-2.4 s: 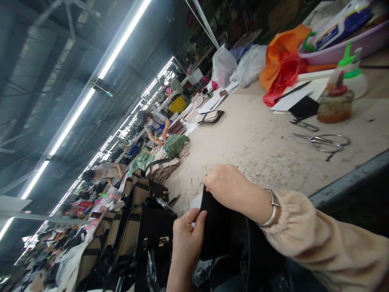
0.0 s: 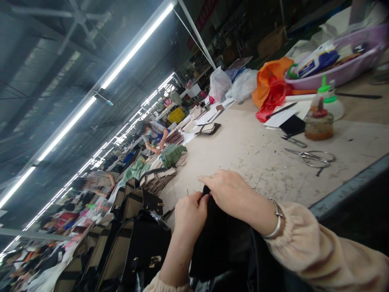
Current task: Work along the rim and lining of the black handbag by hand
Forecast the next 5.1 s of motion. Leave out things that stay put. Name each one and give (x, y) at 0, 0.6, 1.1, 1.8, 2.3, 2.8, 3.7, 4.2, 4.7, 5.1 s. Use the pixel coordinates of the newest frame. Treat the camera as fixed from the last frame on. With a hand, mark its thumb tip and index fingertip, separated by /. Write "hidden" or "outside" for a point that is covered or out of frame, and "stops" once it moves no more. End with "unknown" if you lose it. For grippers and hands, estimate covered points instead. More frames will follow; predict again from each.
black handbag: (230, 247) (234, 242) (235, 242) (233, 233) (251, 254) (225, 255) (215, 234) (210, 232) stops
left hand: (205, 196)/(204, 206) (203, 192)/(203, 196) (201, 188)/(201, 197) (200, 186)/(200, 190) (192, 197)/(195, 198) unknown
right hand: (214, 188)/(205, 187) (216, 181)/(207, 164) (218, 180)/(212, 163) outside/(243, 259) (283, 229)/(268, 187) (242, 193)/(223, 171) (217, 197)/(210, 186) (212, 193)/(208, 190) (211, 193)/(208, 192) (211, 193)/(212, 193)

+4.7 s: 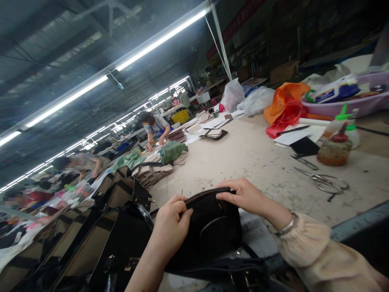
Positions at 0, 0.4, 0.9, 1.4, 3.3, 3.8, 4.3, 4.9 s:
black handbag: (208, 239) (211, 241) (219, 238) (217, 240) (210, 248) (217, 243) stops
left hand: (189, 209)/(186, 221) (189, 207)/(185, 217) (224, 193)/(224, 190) (218, 194)/(221, 193) (213, 209)/(220, 209) (222, 195)/(220, 199) (219, 198)/(218, 201) (217, 201)/(216, 202)
right hand: (218, 196)/(214, 194) (218, 195)/(218, 196) (220, 196)/(221, 198) (220, 198)/(222, 200) unknown

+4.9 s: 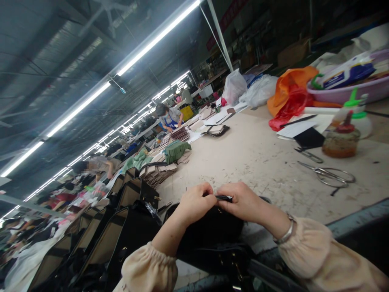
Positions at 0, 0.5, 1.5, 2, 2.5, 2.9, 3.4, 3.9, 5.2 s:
black handbag: (211, 240) (212, 239) (212, 241) (210, 240) (212, 238) (214, 239) (212, 241) (213, 243) (225, 240)
left hand: (212, 199)/(212, 200) (209, 200)/(213, 200) (205, 203)/(205, 205) (203, 200)/(202, 207) (206, 197)/(204, 205) (207, 198)/(206, 204) (203, 200)/(201, 206) (202, 198)/(199, 205) (205, 195)/(205, 200)
right hand: (217, 202)/(222, 206) (215, 201)/(220, 204) (217, 200)/(214, 198) (213, 199)/(212, 198) (217, 196)/(222, 200) (215, 198)/(215, 197) (216, 196)/(220, 198) (216, 196)/(221, 198) (229, 191)/(237, 197)

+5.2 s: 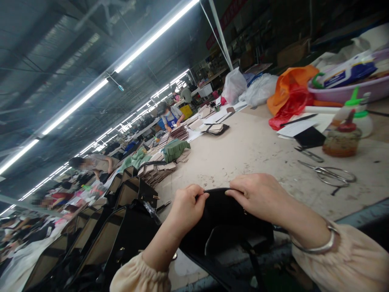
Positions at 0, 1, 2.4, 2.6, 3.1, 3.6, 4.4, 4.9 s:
black handbag: (226, 240) (227, 250) (229, 252) (227, 253) (242, 246) stops
left hand: (205, 194)/(205, 199) (205, 204)/(207, 203) (197, 199)/(197, 205) (198, 204)/(198, 204) (205, 207)/(206, 197) (204, 193)/(205, 199) (206, 194)/(205, 203) (207, 217)/(199, 192)
right hand: (230, 190)/(238, 196) (218, 195)/(223, 202) (211, 197)/(214, 203) (211, 198)/(212, 205) (225, 189)/(230, 196) (224, 187)/(230, 194) (216, 189)/(219, 196) (218, 190)/(221, 197)

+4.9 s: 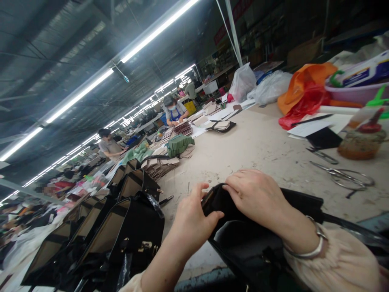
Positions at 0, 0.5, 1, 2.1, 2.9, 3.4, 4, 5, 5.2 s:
black handbag: (258, 242) (264, 244) (268, 246) (265, 243) (263, 242) (264, 243) (263, 245) (265, 245) (267, 248)
left hand: (217, 212)/(209, 187) (220, 200)/(219, 193) (217, 199)/(214, 200) (214, 195)/(215, 201) (213, 194)/(214, 201) (213, 194)/(214, 203) (212, 194)/(212, 200) (213, 196)/(213, 202) (214, 198)/(214, 201)
right hand: (230, 186)/(233, 193) (236, 181)/(239, 188) (237, 181)/(239, 188) (233, 181)/(238, 187) (229, 182)/(232, 186) (230, 184)/(230, 186) (229, 183)/(232, 190) (226, 188)/(221, 192) (227, 188)/(222, 191)

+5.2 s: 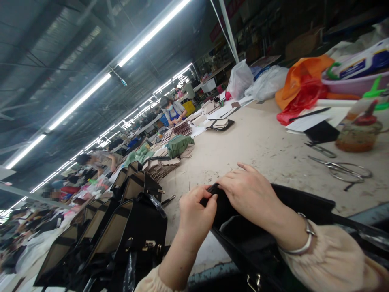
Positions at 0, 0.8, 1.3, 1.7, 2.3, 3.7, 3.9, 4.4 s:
black handbag: (263, 242) (265, 246) (270, 245) stops
left hand: (212, 196)/(212, 199) (204, 201)/(205, 186) (212, 195)/(212, 193) (218, 194)/(221, 195) (221, 195)/(224, 196) (216, 193)/(216, 187) (215, 192)/(217, 187) (213, 194)/(211, 190)
right hand: (224, 185)/(220, 189) (232, 186)/(229, 190) (230, 184)/(230, 189) (231, 182)/(230, 186) (232, 184)/(230, 188) (227, 184)/(227, 187) stops

